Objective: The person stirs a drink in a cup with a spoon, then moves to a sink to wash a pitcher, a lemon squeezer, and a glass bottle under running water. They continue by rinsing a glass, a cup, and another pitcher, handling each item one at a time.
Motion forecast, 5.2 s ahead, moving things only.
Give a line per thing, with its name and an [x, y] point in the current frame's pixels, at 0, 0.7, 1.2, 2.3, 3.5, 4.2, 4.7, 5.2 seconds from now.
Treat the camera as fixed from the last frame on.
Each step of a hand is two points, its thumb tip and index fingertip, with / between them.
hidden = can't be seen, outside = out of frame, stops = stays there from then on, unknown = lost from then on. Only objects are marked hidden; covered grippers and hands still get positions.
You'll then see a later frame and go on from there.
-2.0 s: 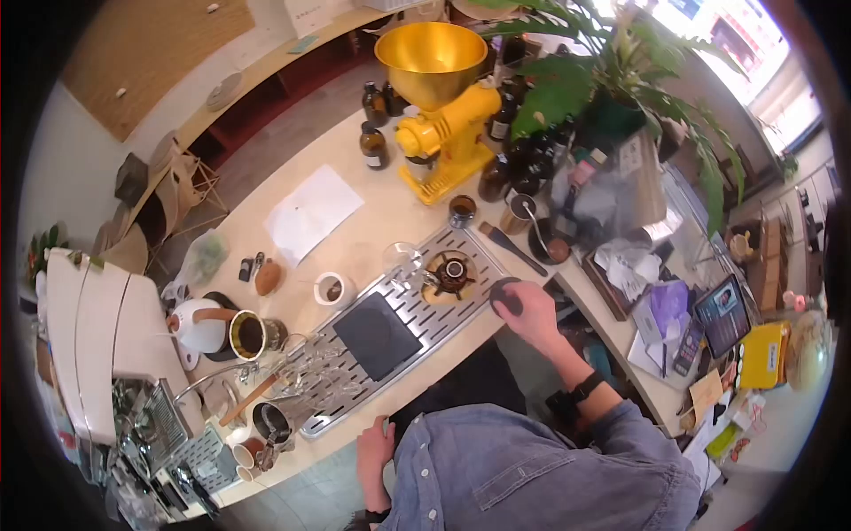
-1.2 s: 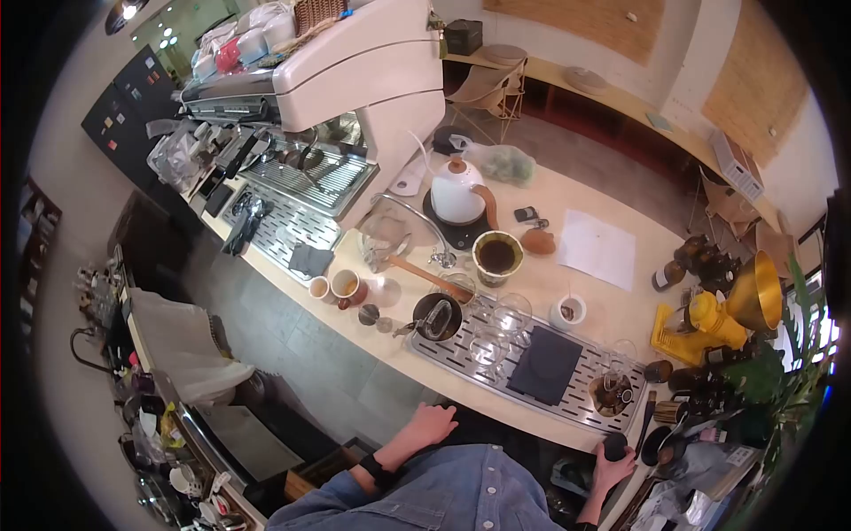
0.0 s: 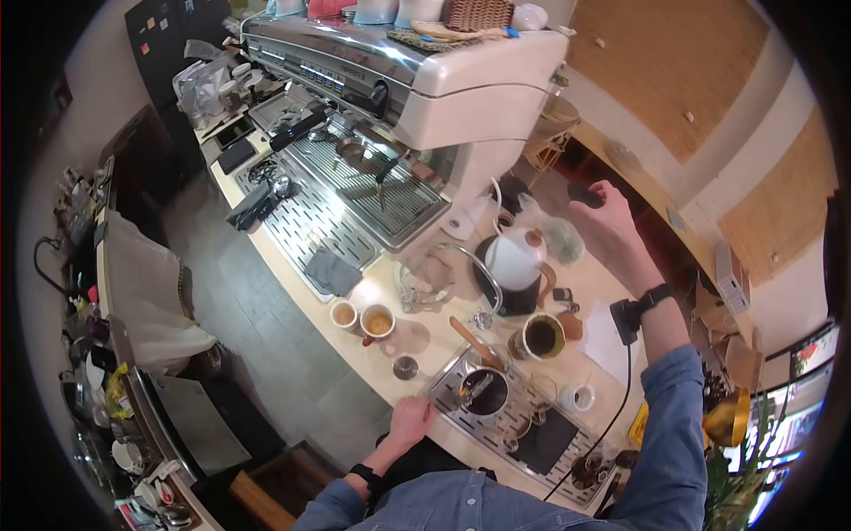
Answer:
round black lid: [585, 195] [511, 186] [507, 189] [514, 190] stops
white kettle lid with wooden knob: [531, 240] [531, 240] [531, 240] [531, 240] [535, 238] [594, 266] [580, 301] [582, 326]
curved chrome tap spout: [477, 263] [477, 263] [477, 263] [462, 253] [537, 254] [504, 256] stops
left hand: [433, 407]/[429, 408] [436, 399]/[430, 402] [437, 397]/[431, 401] [439, 407]/[432, 409] [551, 276]/[534, 269] [520, 250]/[513, 243] [512, 236]/[503, 243] [469, 322]/[474, 309]
right hand: [577, 207]/[595, 191] [512, 192]/[524, 180] [509, 199]/[515, 185] [478, 274]/[466, 251] [548, 240]/[550, 226] [608, 260]/[615, 262] [594, 295]/[600, 295] [594, 323]/[601, 322]

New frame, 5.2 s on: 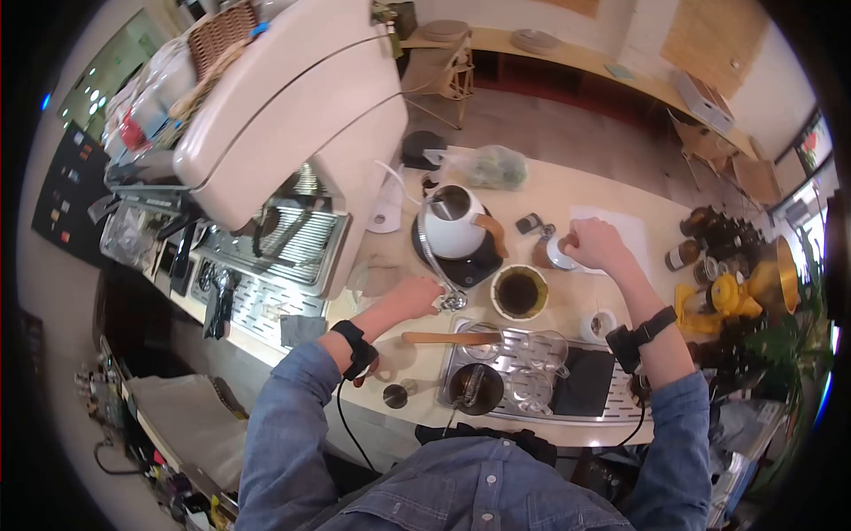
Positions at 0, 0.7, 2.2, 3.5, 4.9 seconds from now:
white kettle lid with wooden knob: [562, 251] [562, 287] hidden hidden hidden
used paper coffee filter: [519, 292] [519, 292] [510, 291] [519, 281] [232, 443]
left hand: [438, 314]/[438, 297] [450, 308]/[443, 306] [414, 305]/[398, 295] [366, 386]/[351, 360] [290, 529]/[289, 526]
right hand: [570, 247]/[579, 240] [566, 282]/[575, 278] [518, 319]/[523, 313] [541, 291]/[548, 291] [228, 441]/[229, 438]

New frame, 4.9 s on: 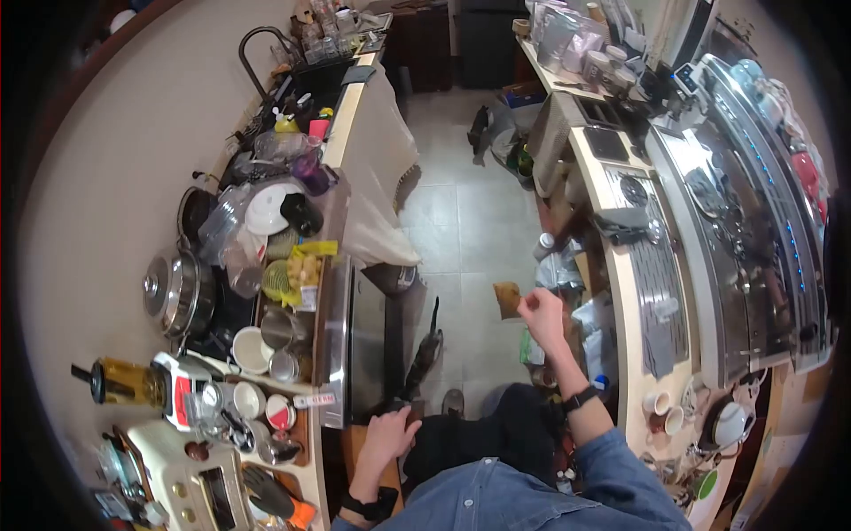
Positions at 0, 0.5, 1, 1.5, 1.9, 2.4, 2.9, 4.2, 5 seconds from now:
used paper coffee filter: [507, 299] [554, 180] hidden hidden hidden hidden hidden hidden hidden
beige woven towel: [549, 139] [549, 139] [559, 139] [555, 122] [546, 118] [546, 128] [572, 109] stops
left hand: [420, 423]/[408, 409] [444, 272]/[433, 278] [460, 176]/[455, 182] [445, 143]/[441, 148] [502, 129]/[505, 145] [524, 139]/[516, 138] [576, 274]/[575, 273] [594, 333]/[592, 326] [595, 333]/[592, 325]
right hand: [525, 304]/[531, 304] [561, 180]/[563, 182] [561, 161]/[564, 158] [540, 146]/[544, 148] [519, 130]/[523, 131] [565, 224]/[562, 228] [704, 408]/[710, 411] [677, 443]/[680, 454] [670, 440]/[664, 446]

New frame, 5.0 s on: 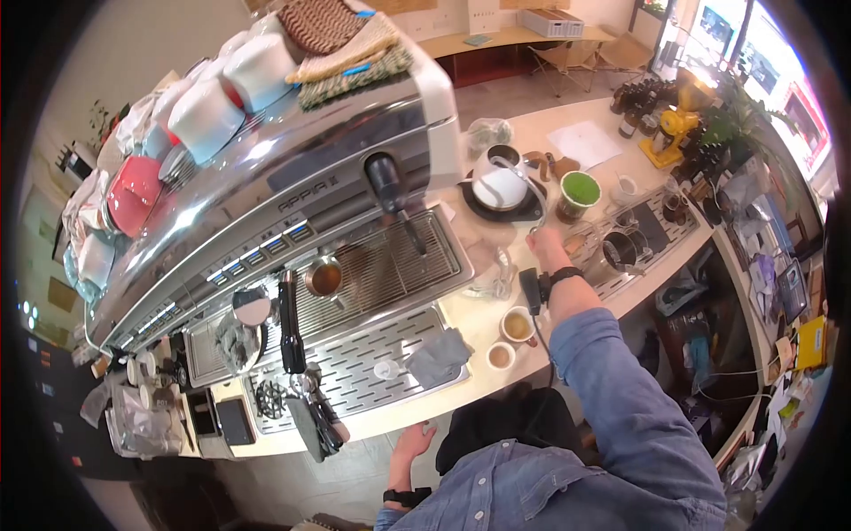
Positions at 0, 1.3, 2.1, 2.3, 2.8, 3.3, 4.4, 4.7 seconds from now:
white kettle lid with wooden knob: hidden [602, 177] [583, 140] [543, 129] [508, 152] stops
left hand: [435, 429]/[426, 424] [546, 395]/[532, 400] [565, 249]/[553, 255] [518, 182]/[514, 188] [540, 177]/[547, 188] [544, 181]/[547, 189] [510, 361]/[490, 336] [507, 361]/[484, 333]
right hand: [521, 241]/[528, 244] [608, 174]/[602, 165] [583, 131]/[583, 126] [544, 120]/[543, 118] [508, 146]/[505, 143] [503, 153]/[494, 147] [580, 327]/[583, 286] [564, 325]/[568, 310]

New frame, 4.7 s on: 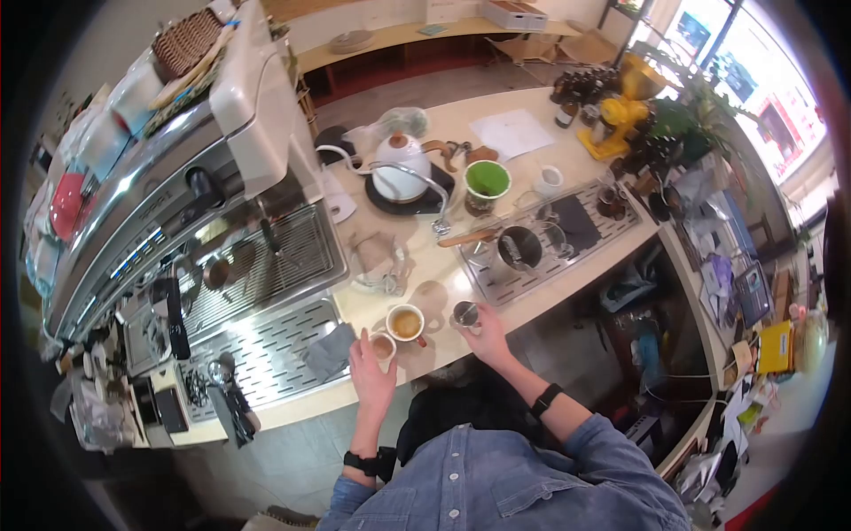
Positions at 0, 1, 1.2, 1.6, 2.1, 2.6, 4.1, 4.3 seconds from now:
steel jigger: [465, 315] [437, 362] [362, 399] [202, 411] [174, 386] hidden [180, 385] [180, 385]
left hand: [393, 360]/[365, 331] [398, 413]/[384, 412] [362, 439]/[352, 438] [300, 518]/[295, 518] [298, 528]/[295, 528] [207, 489]/[206, 487] [185, 403]/[181, 401] [177, 421]/[172, 417]
right hand: [459, 326]/[465, 310] [457, 366]/[438, 355] [380, 402]/[361, 390] [200, 417]/[198, 410] [176, 390]/[174, 382] [153, 396]/[164, 391] [224, 341]/[234, 328] [221, 346]/[228, 331]

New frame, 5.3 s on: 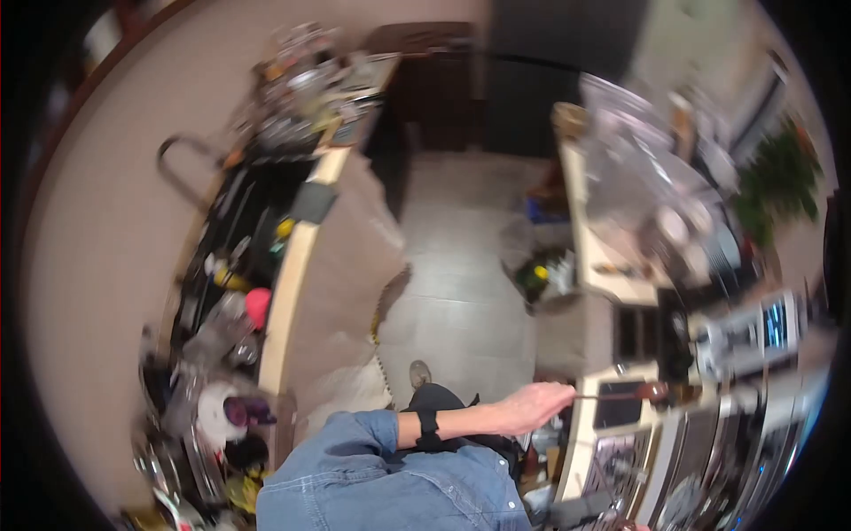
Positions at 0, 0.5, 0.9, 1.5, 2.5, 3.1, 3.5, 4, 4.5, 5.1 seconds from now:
pair of long wooden spoons: [614, 394] [329, 270] [270, 261] [249, 223] [270, 241] [272, 247] [267, 237] [261, 243] [259, 241] [261, 235]
left hand: [564, 407]/[570, 400] [319, 304]/[326, 299] [276, 280]/[286, 282] [256, 229]/[264, 226] [265, 228]/[268, 224] [272, 240]/[273, 236] [267, 230]/[269, 226] [263, 236]/[267, 233] [263, 235]/[269, 233] [261, 229]/[265, 226]
right hand: [618, 522]/[625, 517] [341, 251]/[356, 256] [254, 181]/[255, 173] [222, 191]/[217, 192] [267, 251]/[270, 246] [265, 255]/[267, 258] [252, 247]/[255, 249] [247, 244]/[250, 245] [253, 248]/[254, 245] [248, 236]/[255, 240]

